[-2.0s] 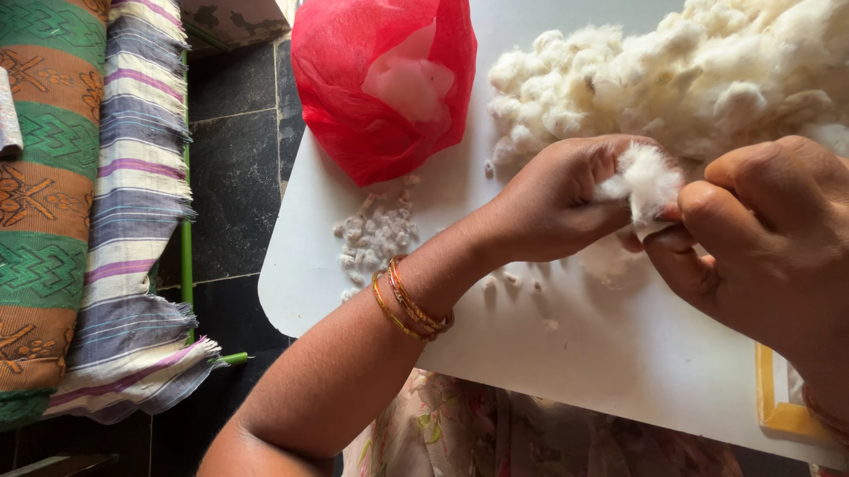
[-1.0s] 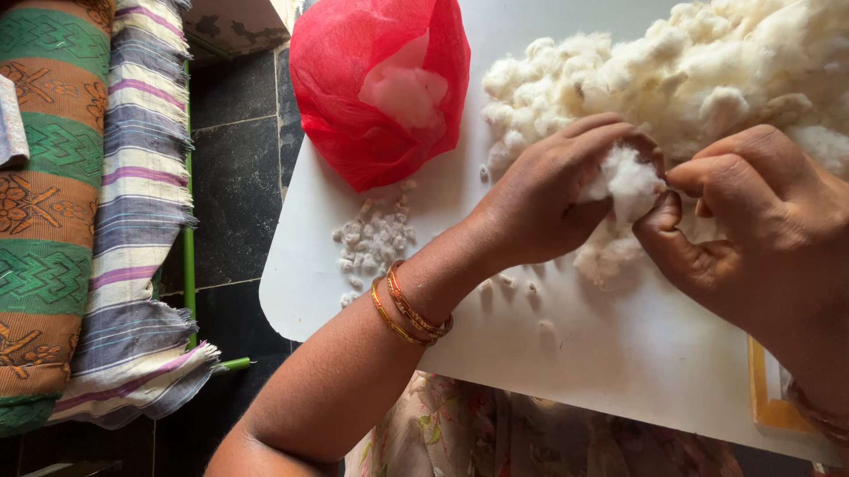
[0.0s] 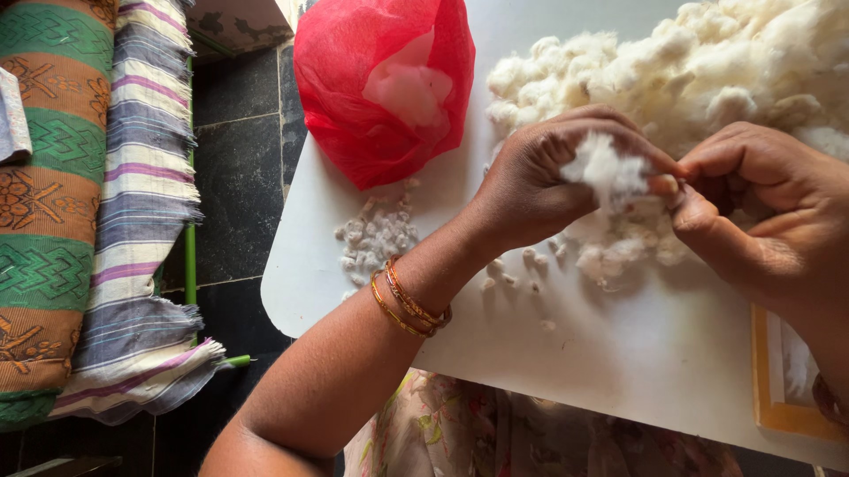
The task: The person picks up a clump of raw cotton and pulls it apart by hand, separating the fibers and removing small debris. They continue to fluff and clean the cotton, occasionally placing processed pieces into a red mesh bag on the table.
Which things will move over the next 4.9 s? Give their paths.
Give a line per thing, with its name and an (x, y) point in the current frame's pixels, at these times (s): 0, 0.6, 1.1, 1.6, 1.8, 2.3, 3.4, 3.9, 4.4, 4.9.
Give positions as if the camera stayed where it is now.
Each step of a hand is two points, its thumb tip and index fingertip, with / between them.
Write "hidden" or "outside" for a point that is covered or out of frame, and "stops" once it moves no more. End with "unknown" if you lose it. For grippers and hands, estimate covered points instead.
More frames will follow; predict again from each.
fluffy white cotton tuft: (606, 170) (632, 179) (561, 104) (547, 95) (607, 120) (651, 159) (757, 119) outside (446, 38) hidden
red mesh bag: (383, 87) (383, 87) (383, 87) (383, 87) (383, 87) (383, 87) (383, 87) (383, 87) (401, 46) (409, 28)
left hand: (604, 192)/(650, 164) (625, 199)/(651, 158) (577, 122)/(595, 90) (593, 94)/(559, 26) (608, 142)/(624, 72) (562, 101)/(641, 79) (641, 126)/(637, 94) (514, 53)/(477, 53) (437, 102)/(336, 75) (369, 71)/(341, 43)
right hand: (675, 201)/(676, 188) (663, 204)/(684, 194) (706, 205)/(713, 205) (626, 233)/(656, 162) (598, 236)/(703, 117) (677, 174)/(720, 109) (737, 189)/(745, 130) (650, 72)/(634, 25) (476, 46)/(463, 18) (443, 104)/(428, 87)

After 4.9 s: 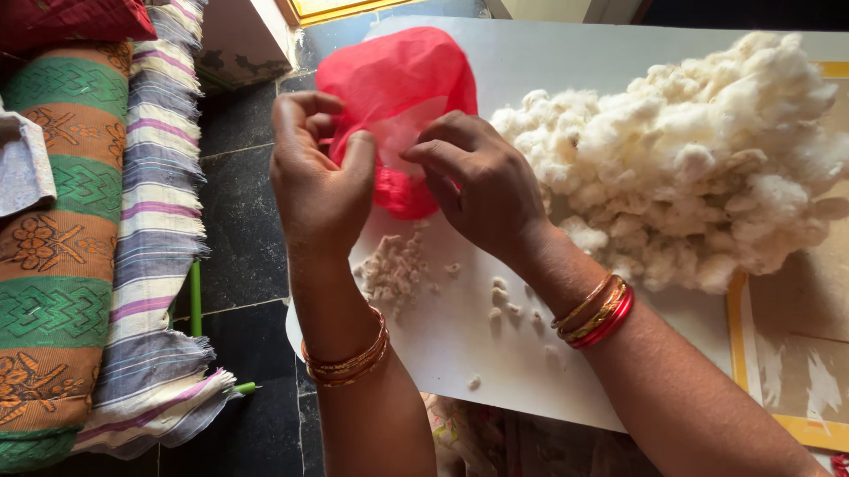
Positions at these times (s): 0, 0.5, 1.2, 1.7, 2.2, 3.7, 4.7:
left hand: (359, 134)/(334, 111) (444, 153)/(421, 139) (393, 86)/(372, 98) (435, 125)/(421, 115) (467, 139)/(451, 116) (562, 147)/(539, 95) (578, 172)/(587, 154)
right hand: (428, 164)/(414, 151) (404, 206)/(400, 186) (464, 134)/(459, 120) (487, 145)/(491, 123) (490, 131)/(498, 135) (600, 62)/(577, 51) (609, 190)/(637, 159)

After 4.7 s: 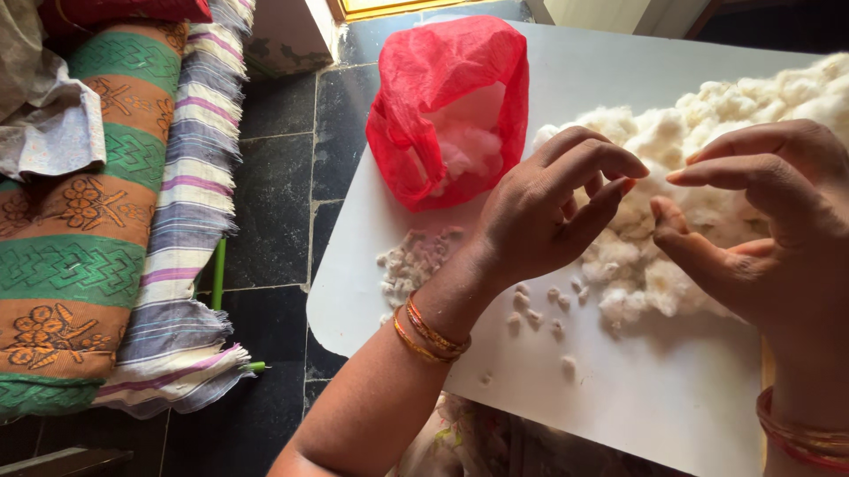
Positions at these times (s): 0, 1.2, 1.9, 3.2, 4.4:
left hand: (621, 187)/(634, 168) (615, 216)/(640, 139) (626, 219)/(637, 177) (631, 225)/(634, 186) (616, 206)/(628, 166)
right hand: (652, 208)/(688, 178) (660, 244)/(670, 183) (661, 234)/(676, 194) (645, 213)/(664, 198) (663, 199)/(690, 198)

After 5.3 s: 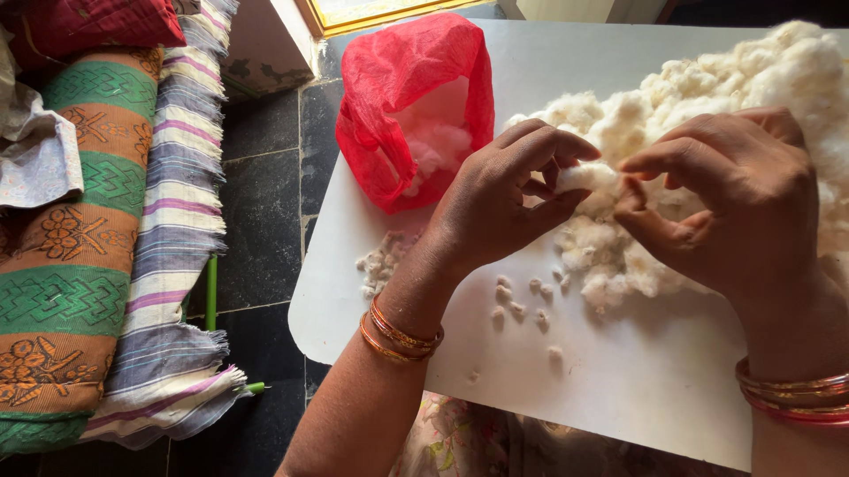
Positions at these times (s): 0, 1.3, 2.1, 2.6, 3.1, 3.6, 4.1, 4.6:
small raw cotton clump: (588, 178) (591, 178) (555, 175) (564, 178) (563, 177) (552, 174) (544, 142) (586, 158)
left hand: (587, 195)/(594, 152) (601, 205)/(590, 159) (579, 184)/(572, 163) (591, 189)/(582, 168) (586, 191)/(581, 169) (576, 186)/(568, 166) (562, 148)/(543, 123) (583, 166)/(590, 114)
right hand: (615, 186)/(629, 167) (617, 178)/(628, 162) (634, 168)/(652, 166) (616, 195)/(622, 163) (619, 175)/(630, 167) (647, 157)/(664, 164) (592, 211)/(613, 211) (607, 173)/(614, 147)

